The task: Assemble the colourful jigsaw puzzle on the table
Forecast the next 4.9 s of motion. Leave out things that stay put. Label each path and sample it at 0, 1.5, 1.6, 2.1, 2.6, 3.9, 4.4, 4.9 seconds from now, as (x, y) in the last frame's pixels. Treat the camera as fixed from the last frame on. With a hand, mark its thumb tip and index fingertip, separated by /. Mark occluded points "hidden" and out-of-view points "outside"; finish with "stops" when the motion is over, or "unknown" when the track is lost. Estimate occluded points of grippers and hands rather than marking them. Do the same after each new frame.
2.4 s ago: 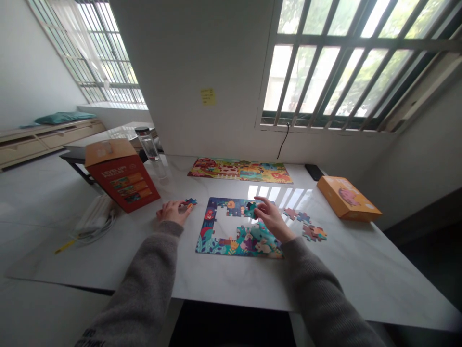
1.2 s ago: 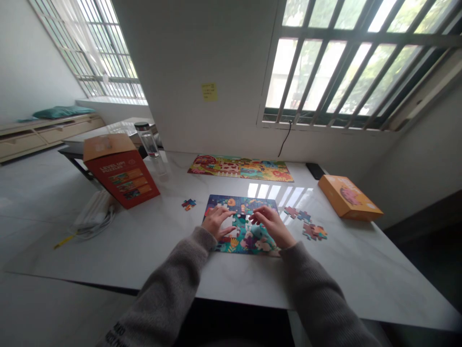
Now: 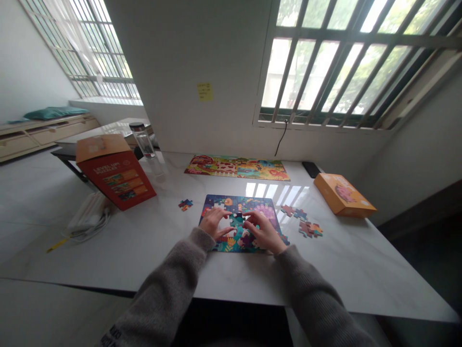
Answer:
teal jigsaw piece: (239, 219) (240, 224) (243, 223) (242, 231) (238, 227) (253, 223) stops
left hand: (233, 227)/(230, 215) (235, 231)/(234, 219) (234, 229)/(234, 217) (236, 240)/(241, 222) (235, 235)/(234, 220) (250, 229)/(253, 221) (252, 235)/(255, 227) (240, 216)/(243, 212)
right hand: (245, 222)/(242, 218) (247, 222)/(245, 217) (249, 221)/(247, 217) (246, 224)/(243, 214) (266, 214)/(262, 210) (261, 223)/(255, 220) (261, 225)/(254, 220) (287, 211)/(284, 205)

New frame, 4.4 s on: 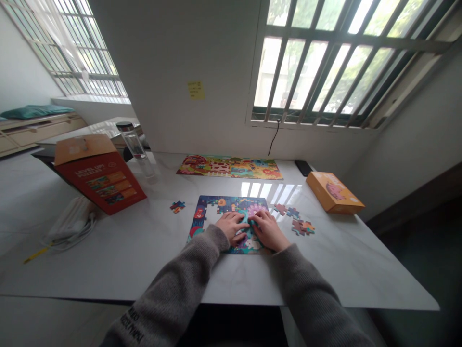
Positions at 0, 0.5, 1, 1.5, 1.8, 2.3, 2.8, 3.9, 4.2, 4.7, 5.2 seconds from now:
reddish-brown jigsaw piece: (280, 209) (280, 209) (279, 209) (282, 208) (271, 208) (232, 224) (261, 227) stops
orange and teal jigsaw piece: (307, 227) (307, 227) (307, 227) (307, 227) (307, 227) (307, 227) (307, 227) (238, 219) (230, 220) (238, 215) (227, 225)
left hand: (246, 235)/(249, 227) (233, 217)/(236, 213) (195, 205)/(199, 204) (199, 210)/(203, 211) (208, 213)/(212, 213) (228, 233)/(230, 215) (220, 224)/(226, 221) (227, 230)/(226, 216) (227, 229)/(226, 213) (209, 212)/(212, 206) (226, 233)/(227, 215)
right hand: (255, 225)/(248, 220) (281, 210)/(277, 204) (281, 213)/(284, 203) (280, 213)/(281, 205) (272, 208)/(272, 204) (240, 219)/(240, 222) (284, 222)/(279, 216) (243, 216)/(247, 214) (234, 218)/(235, 215) (241, 217)/(244, 208) (231, 225)/(235, 226)

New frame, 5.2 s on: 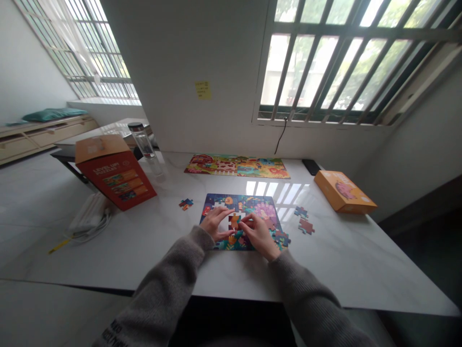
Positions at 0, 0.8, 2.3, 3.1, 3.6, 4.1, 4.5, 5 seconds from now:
orange and teal jigsaw piece: (235, 222) (231, 229) stops
blue and orange jigsaw piece: (186, 203) (186, 203) (188, 203) (205, 218) (236, 224) (239, 225) (241, 221) (230, 212)
left hand: (233, 230)/(234, 212) (228, 234)/(230, 226) (193, 208)/(193, 202) (204, 218)/(202, 212) (226, 228)/(226, 224) (215, 218)/(217, 218) (215, 218)/(218, 219) (216, 221)/(221, 217)
right hand: (239, 222)/(243, 224) (245, 226)/(240, 226) (242, 235)/(235, 232) (243, 231)/(236, 225) (243, 224)/(239, 215) (244, 225)/(241, 222) (246, 219)/(243, 218) (236, 209)/(234, 209)

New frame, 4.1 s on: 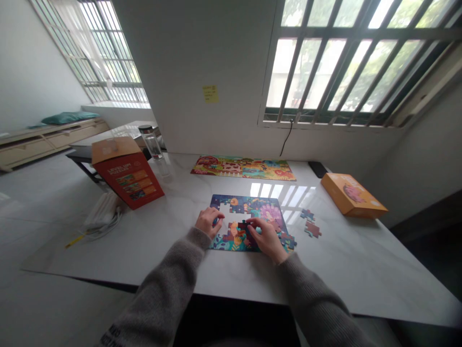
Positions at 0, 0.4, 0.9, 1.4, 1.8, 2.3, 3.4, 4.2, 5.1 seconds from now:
blue and orange jigsaw piece: (245, 226) (247, 222) (237, 213) (234, 219) stops
left hand: (221, 219)/(223, 219) (221, 219)/(223, 220) (222, 221)/(227, 218) (225, 226)/(231, 221) (226, 227)/(232, 222) (232, 232)/(238, 221) (230, 230)/(237, 222) stops
right hand: (250, 226)/(246, 224) (252, 220)/(248, 220) (242, 211)/(239, 210) (245, 222)/(240, 220) (243, 225)/(238, 222) (243, 227)/(238, 222) (244, 230)/(236, 224) (244, 233)/(238, 230) (247, 237)/(238, 232)

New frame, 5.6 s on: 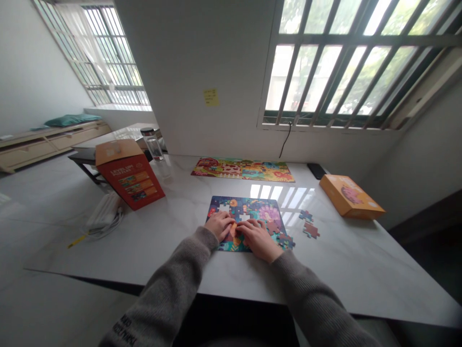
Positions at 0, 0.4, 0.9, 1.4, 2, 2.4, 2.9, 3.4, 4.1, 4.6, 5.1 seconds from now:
dark blue jigsaw piece: (306, 216) (306, 216) (307, 215) (297, 209) (247, 212) (245, 218) stops
reddish-brown jigsaw piece: (311, 230) (311, 230) (311, 230) (311, 230) (311, 230) (311, 230) (311, 230) (311, 230) (312, 229) (272, 218) (243, 218)
left hand: (231, 225)/(234, 222) (227, 224)/(231, 223) (228, 224)/(232, 223) (228, 224)/(232, 224) (228, 225)/(233, 223) (238, 229)/(244, 222) (239, 231)/(247, 225) (239, 231)/(246, 224) (238, 231)/(245, 224) (240, 229)/(243, 217) (236, 221)/(236, 212)
right hand: (245, 237)/(236, 232) (265, 228)/(256, 223) (306, 216)/(311, 212) (298, 211)/(299, 207) (248, 215)/(247, 214) (247, 217)/(246, 215) (260, 228)/(249, 225) (272, 228)/(262, 221) (309, 231)/(319, 231) (274, 218)/(274, 212) (248, 214)/(249, 217)

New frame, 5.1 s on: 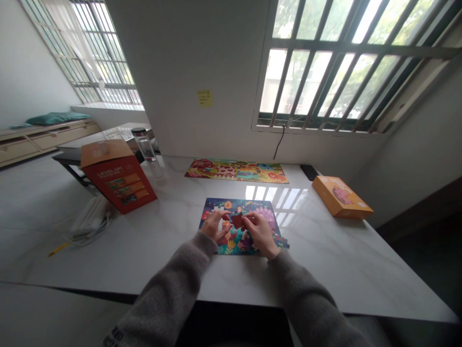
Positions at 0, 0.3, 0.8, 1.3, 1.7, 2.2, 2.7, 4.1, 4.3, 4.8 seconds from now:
reddish-brown jigsaw piece: (238, 221) (236, 223) (206, 228) (215, 232) (217, 233) (221, 228) (221, 225) (217, 230) stops
left hand: (230, 224)/(230, 214) (234, 232)/(231, 215) (203, 233)/(203, 219) (211, 238)/(212, 223) (213, 237)/(215, 222) (205, 226)/(208, 225) (213, 232)/(212, 229) (201, 227)/(207, 227) (203, 231)/(209, 233) (205, 236)/(213, 234)
right hand: (242, 216)/(243, 219) (241, 220)/(245, 224) (243, 224)/(240, 221) (236, 228)/(231, 225) (225, 229)/(220, 222) (227, 225)/(230, 225) (224, 225)/(230, 225) (220, 237)/(217, 232) (220, 238)/(215, 234) (222, 236)/(216, 236)

